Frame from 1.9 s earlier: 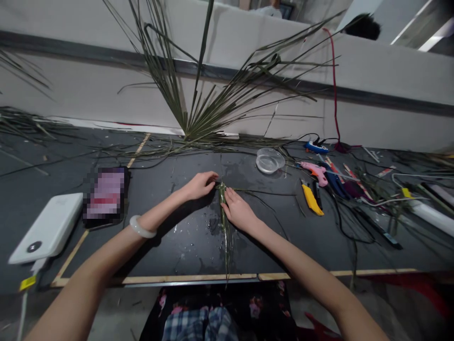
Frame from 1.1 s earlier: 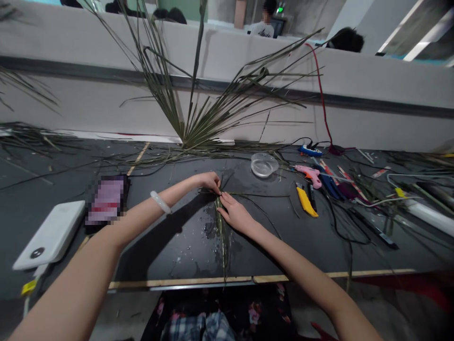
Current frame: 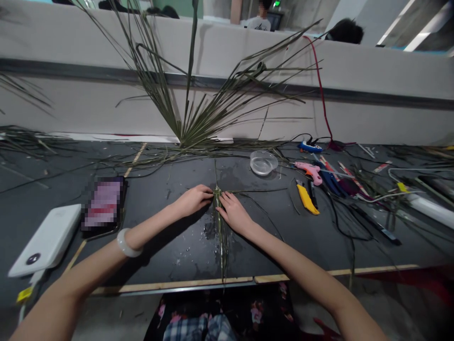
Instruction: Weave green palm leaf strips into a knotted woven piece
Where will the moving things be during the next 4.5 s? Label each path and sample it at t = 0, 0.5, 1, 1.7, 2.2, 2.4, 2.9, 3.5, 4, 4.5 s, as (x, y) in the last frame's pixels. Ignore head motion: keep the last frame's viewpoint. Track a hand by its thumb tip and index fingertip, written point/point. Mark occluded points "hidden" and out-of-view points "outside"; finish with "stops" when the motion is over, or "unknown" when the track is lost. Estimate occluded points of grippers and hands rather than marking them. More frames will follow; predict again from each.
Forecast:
green woven palm leaf piece: (217, 200) (217, 202) (212, 208) (210, 210) stops
left hand: (210, 201)/(215, 198) (212, 207)/(218, 201) (211, 220)/(213, 207) (204, 220)/(209, 210) (207, 221)/(209, 211) (205, 205)/(209, 203) (216, 198)/(221, 192) (214, 197)/(222, 195) (216, 196)/(222, 195) (218, 192)/(219, 191)
right hand: (217, 208)/(217, 197) (217, 210)/(214, 198) (217, 217)/(209, 206) (215, 224)/(208, 211) stops

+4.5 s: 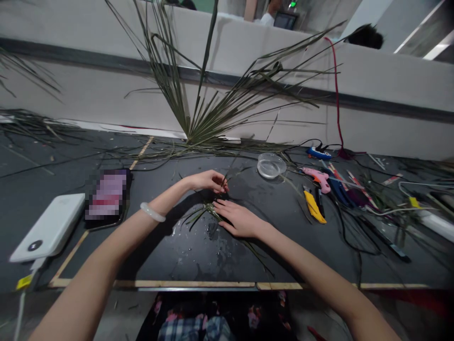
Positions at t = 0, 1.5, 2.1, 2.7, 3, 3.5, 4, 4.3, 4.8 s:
left hand: (224, 192)/(225, 191) (203, 215)/(208, 212) (202, 216)/(212, 211) (201, 217)/(212, 211) (201, 217)/(212, 212) (200, 220)/(211, 211) (207, 219)/(213, 210) stops
right hand: (219, 224)/(212, 211) (221, 223)/(212, 211) (230, 227)/(228, 216) (228, 222)/(226, 217) (223, 222)/(233, 224) (221, 215)/(226, 223) (224, 216)/(220, 206) (221, 212)/(222, 215) (224, 210)/(214, 215)

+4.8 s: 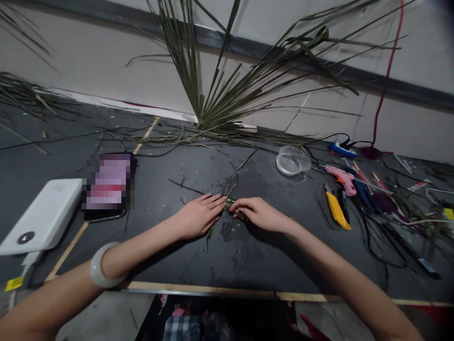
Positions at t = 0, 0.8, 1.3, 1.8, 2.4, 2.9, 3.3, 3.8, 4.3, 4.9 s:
left hand: (220, 217)/(227, 207) (219, 218)/(222, 211) (218, 217)/(219, 212) (218, 217)/(225, 205) stops
right hand: (241, 208)/(229, 212) (228, 209)/(226, 209) (226, 202)/(224, 203) (228, 201)/(231, 206) (226, 198)/(229, 202) (236, 202)/(233, 202) (248, 202)/(244, 205) (244, 208)/(244, 213) (244, 204)/(241, 194) (233, 185)/(228, 187)

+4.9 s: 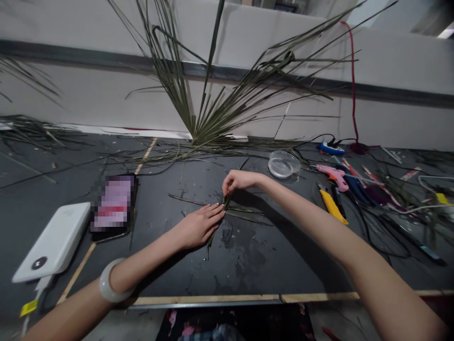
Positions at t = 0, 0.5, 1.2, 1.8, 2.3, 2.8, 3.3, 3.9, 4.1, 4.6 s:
right hand: (230, 195)/(224, 197) (227, 201)/(217, 205) (236, 209)/(232, 212) (226, 203)/(229, 204) (232, 194)/(232, 183) (235, 197)/(230, 201) (234, 200)/(228, 204) (233, 190)/(233, 193) (234, 193)/(229, 196) (237, 209)/(234, 206)

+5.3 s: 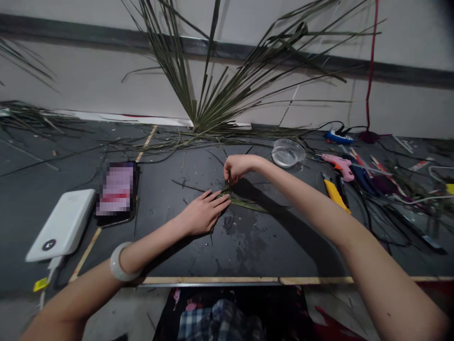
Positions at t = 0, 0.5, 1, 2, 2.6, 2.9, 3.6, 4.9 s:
left hand: (220, 214)/(230, 202) (220, 214)/(231, 203) (219, 213)/(229, 202) (220, 213)/(228, 198) (219, 211)/(226, 193) (219, 212)/(226, 194) (219, 212)/(228, 201) (223, 210)/(231, 200)
right hand: (233, 182)/(227, 184) (239, 183)/(231, 185) (238, 194)/(237, 197) (239, 200)/(232, 200) (238, 204)/(230, 197) (240, 207)/(227, 201) (242, 209)/(230, 200) (252, 200)/(242, 198)

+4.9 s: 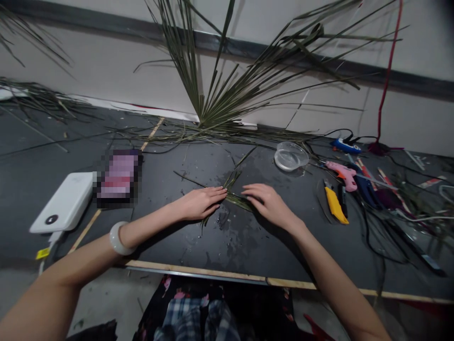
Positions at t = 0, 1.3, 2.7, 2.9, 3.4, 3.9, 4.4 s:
left hand: (218, 206)/(227, 197) (217, 206)/(224, 201) (218, 206)/(226, 196) (218, 206)/(226, 198) (216, 207)/(221, 204) (215, 208)/(222, 204) (216, 207)/(226, 197)
right hand: (247, 198)/(239, 196) (228, 197)/(227, 199) (228, 198)/(226, 199) (227, 199)/(225, 201) (229, 199)/(226, 201) (231, 206)/(222, 203) (232, 207)/(222, 204)

